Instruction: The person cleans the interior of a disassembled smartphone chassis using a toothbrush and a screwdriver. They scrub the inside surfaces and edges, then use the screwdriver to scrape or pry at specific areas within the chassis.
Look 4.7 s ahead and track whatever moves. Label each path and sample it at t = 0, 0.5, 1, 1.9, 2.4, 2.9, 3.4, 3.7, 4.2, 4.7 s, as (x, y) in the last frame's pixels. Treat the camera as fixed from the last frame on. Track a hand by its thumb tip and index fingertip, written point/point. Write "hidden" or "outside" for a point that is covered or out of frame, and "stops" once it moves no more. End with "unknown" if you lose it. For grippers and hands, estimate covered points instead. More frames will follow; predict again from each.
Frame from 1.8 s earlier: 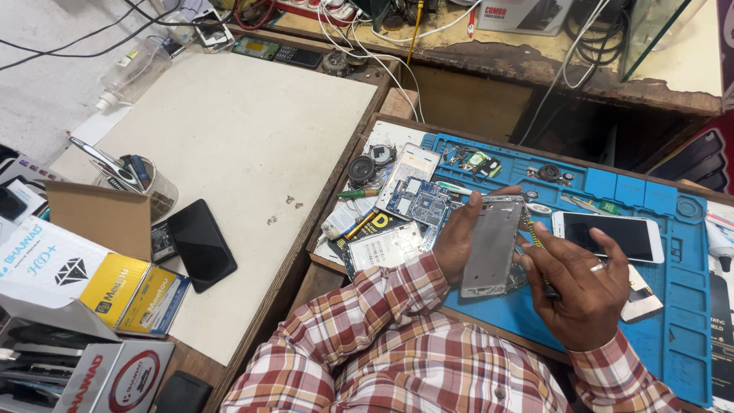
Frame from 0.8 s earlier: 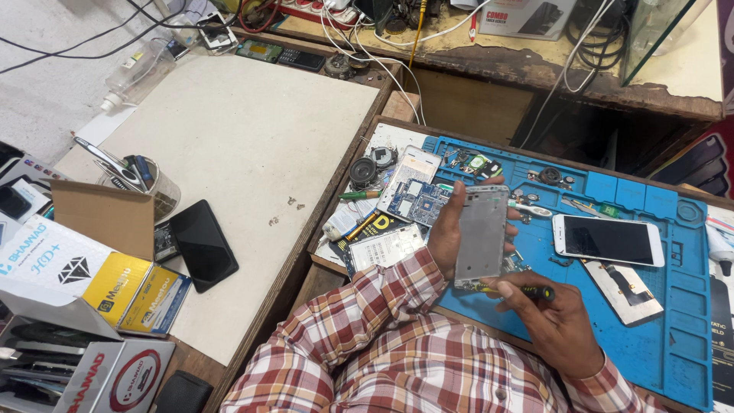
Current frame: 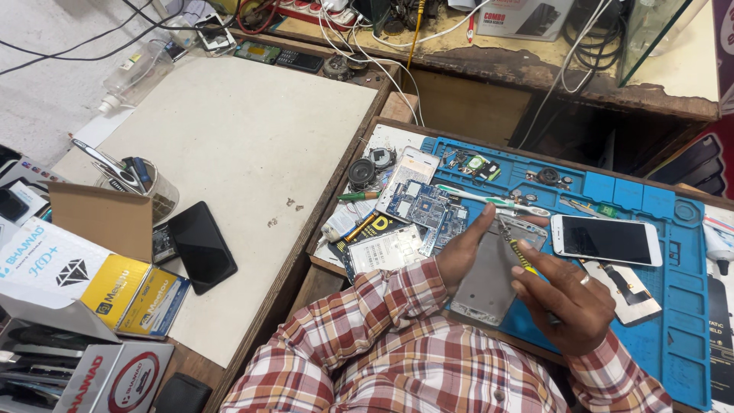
silver smartphone chassis: (494, 271) (493, 258) (495, 265) (493, 261) (485, 243) (472, 225) (486, 249) (493, 270) (494, 263) (491, 253)
yellow and black screwdriver: (529, 266) (557, 259) (529, 267) (535, 264) (530, 260) (521, 292) (519, 272) (530, 265) (536, 260) (541, 253)
left hand: (489, 200)/(538, 226) (468, 194)/(531, 201) (479, 204)/(536, 216) (472, 198)/(533, 206) (456, 190)/(505, 186) (438, 178)/(485, 168) (454, 189)/(515, 195) (477, 201)/(534, 217) (477, 199)/(529, 214) (468, 196)/(519, 196)
right hand: (516, 283)/(518, 270) (545, 270)/(551, 261) (522, 281)/(523, 269) (517, 278)/(523, 263) (521, 272)/(524, 261) (507, 294)/(505, 285) (525, 278)/(511, 272) (520, 280)/(521, 266) (521, 276)/(528, 263) (529, 264)/(535, 254)

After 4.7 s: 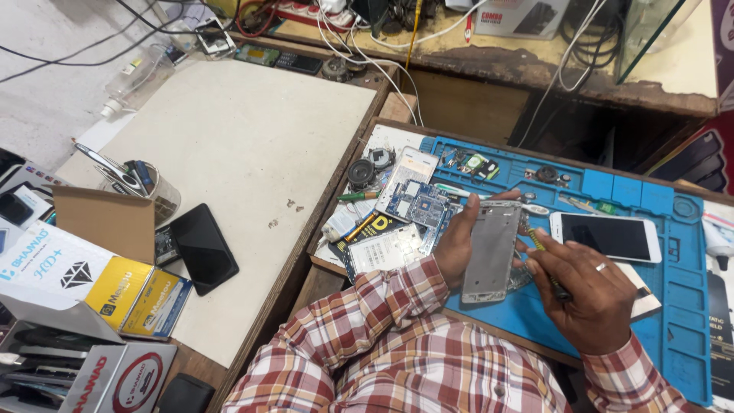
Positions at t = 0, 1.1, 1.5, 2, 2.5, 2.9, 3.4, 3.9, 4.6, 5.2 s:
silver smartphone chassis: (491, 251) (475, 229) (499, 218) (532, 247) (466, 203) (464, 202) (472, 203) (478, 208) (476, 215) (492, 226)
yellow and black screwdriver: (541, 251) (517, 290) (619, 267) (653, 268) (545, 280) (513, 282) stops
white and green toothbrush: (491, 200) (491, 200) (491, 200) (491, 200) (491, 200) (491, 200) (524, 197) (600, 201) (543, 192) (529, 193)
left hand: (468, 194)/(519, 194) (441, 180)/(487, 170) (505, 264)/(497, 177) (541, 289)/(537, 209) (434, 178)/(478, 167) (432, 176)/(478, 166) (436, 175)/(488, 171) (446, 177)/(499, 174) (447, 176)/(493, 165) (470, 183)/(512, 172)
right hand: (529, 263)/(535, 252) (506, 291)/(495, 282) (636, 265)/(613, 262) (686, 272)/(669, 270) (532, 284)/(528, 272) (538, 274)/(516, 254) (542, 206)/(545, 194) (606, 193)/(628, 189) (546, 208)/(548, 189) (543, 215)/(532, 189)

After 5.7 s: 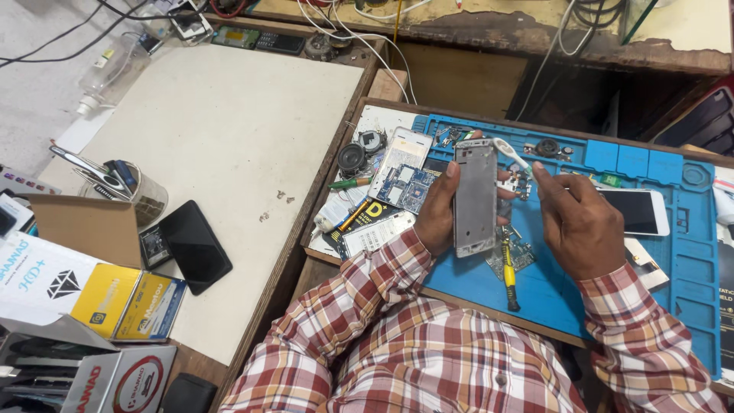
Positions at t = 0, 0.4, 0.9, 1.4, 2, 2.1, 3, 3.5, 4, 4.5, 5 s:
silver smartphone chassis: (475, 197) (467, 181) (424, 146) (420, 150) (416, 148) (420, 147) (513, 202) (520, 165) (571, 267) (595, 293) (508, 144)
white and green toothbrush: (532, 172) (524, 176) (496, 205) (477, 223) (498, 211) (502, 204) (566, 173) (587, 159) (542, 110) (593, 151) (555, 171)
left hand: (447, 163)/(480, 138) (445, 148)/(469, 118) (385, 117)/(432, 98) (378, 119)/(433, 105) (371, 122)/(428, 103) (375, 123)/(430, 101) (492, 158)/(543, 172) (496, 137)/(538, 114) (556, 204)/(563, 174) (567, 304)/(584, 235) (495, 167)/(502, 132)
right hand: (540, 195)/(533, 163) (535, 201)/(527, 167) (514, 228)/(498, 199) (499, 248)/(478, 218) (513, 227)/(499, 202) (518, 225)/(508, 198) (563, 192)/(569, 170) (586, 183)/(585, 158) (542, 127)/(547, 105) (589, 168)/(596, 148) (559, 190)/(563, 162)

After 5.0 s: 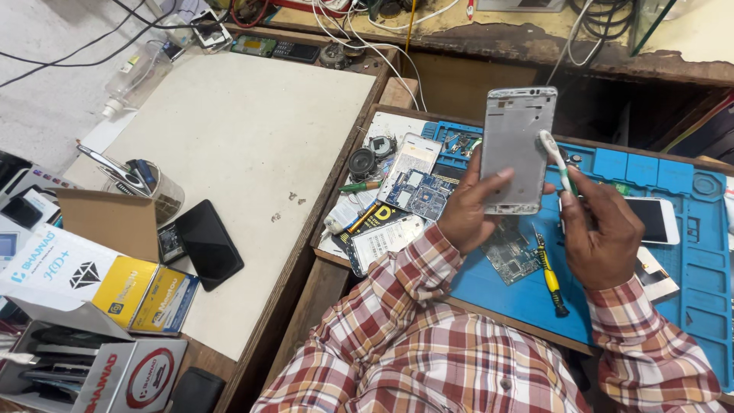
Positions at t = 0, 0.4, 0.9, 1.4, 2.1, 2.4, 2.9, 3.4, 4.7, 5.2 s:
silver smartphone chassis: (517, 150) (503, 163) (533, 190) (507, 166) (459, 150) (464, 149) (507, 170) (532, 192) (526, 203) (521, 219)
white and green toothbrush: (564, 177) (544, 178) (578, 170) (560, 176) (503, 221) (486, 220) (518, 195) (574, 170) (571, 176) (554, 190)
left hand: (505, 172)/(512, 138) (469, 152)/(513, 146) (518, 182)/(554, 175) (494, 167)/(525, 145) (420, 143)/(473, 124) (407, 144)/(484, 131) (468, 156)/(524, 163) (504, 172)/(550, 190) (494, 178)/(552, 191) (499, 220)/(546, 203)
right hand: (568, 195)/(572, 168) (552, 201)/(552, 172) (578, 192)/(586, 165) (564, 197)/(566, 168) (519, 243)/(505, 213) (500, 245)/(485, 214) (528, 218)/(523, 191) (577, 192)/(586, 170) (578, 204)/(582, 178) (562, 209)/(563, 189)

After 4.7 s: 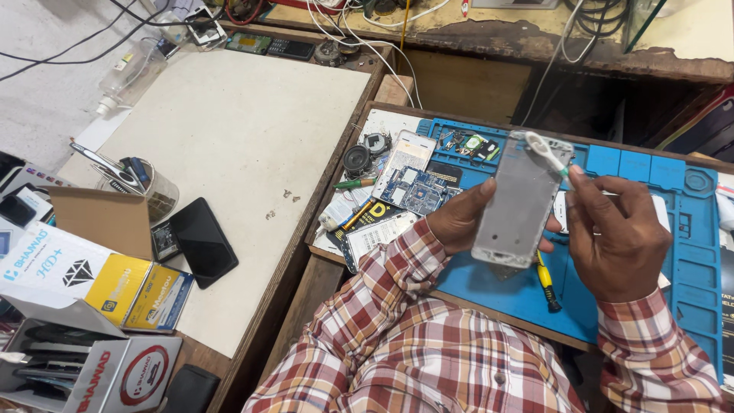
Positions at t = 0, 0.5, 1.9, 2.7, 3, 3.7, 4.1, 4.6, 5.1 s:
silver smartphone chassis: (521, 200) (516, 216) (455, 156) (465, 161) (474, 166) (500, 191) (511, 216) (503, 200) (458, 159)
white and green toothbrush: (565, 173) (548, 187) (544, 195) (527, 215) (527, 218) (512, 224) (539, 193) (550, 181) (551, 192)
left hand: (489, 174)/(546, 188) (494, 216)/(541, 200) (463, 189)/(443, 110) (487, 203)/(442, 124) (490, 209)/(454, 126) (505, 248)/(497, 151) (503, 254)/(512, 164) (496, 239)/(499, 153) (461, 190)/(447, 111)
right hand: (572, 201)/(576, 175) (556, 206)/(557, 186) (552, 213)/(550, 190) (541, 235)/(529, 209) (547, 243)/(533, 214) (528, 247)/(518, 216) (545, 214)/(543, 188) (553, 203)/(555, 183) (560, 212)/(557, 188)

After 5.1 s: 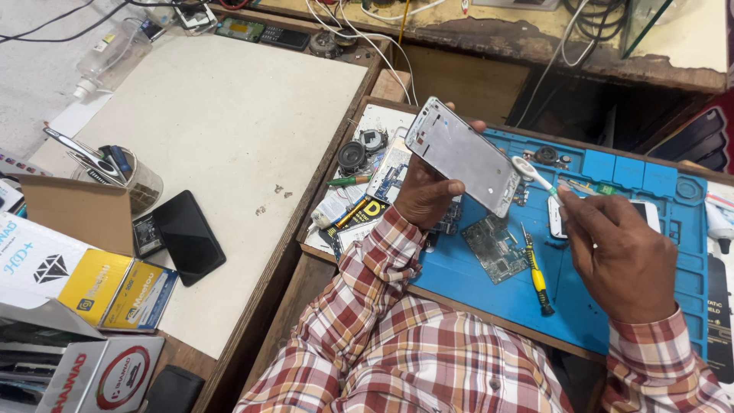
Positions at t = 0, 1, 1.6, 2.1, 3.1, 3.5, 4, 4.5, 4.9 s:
silver smartphone chassis: (462, 157) (454, 146) (455, 148) (475, 166) (513, 215) (491, 182) (451, 152) (512, 212) (505, 179)
yellow and black screwdriver: (536, 273) (536, 273) (536, 273) (536, 273) (536, 273) (536, 273) (536, 273) (536, 273) (518, 279)
white and green toothbrush: (555, 194) (532, 222) (525, 224) (514, 228) (546, 188) (550, 192) (589, 245) (565, 262) (552, 247)
left hand: (465, 190)/(451, 107) (449, 176)/(440, 103) (446, 171)/(444, 101) (470, 216)/(478, 124) (509, 256)/(530, 172) (491, 224)/(493, 132) (444, 168)/(447, 105) (502, 251)/(519, 167) (506, 218)/(499, 134)
right hand: (563, 215)/(562, 190) (550, 245)/(538, 219) (545, 248)/(534, 220) (532, 246)/(515, 222) (551, 208)/(553, 187) (556, 211)/(557, 186) (603, 263)/(602, 244) (548, 273)/(562, 253) (517, 286)/(527, 251)

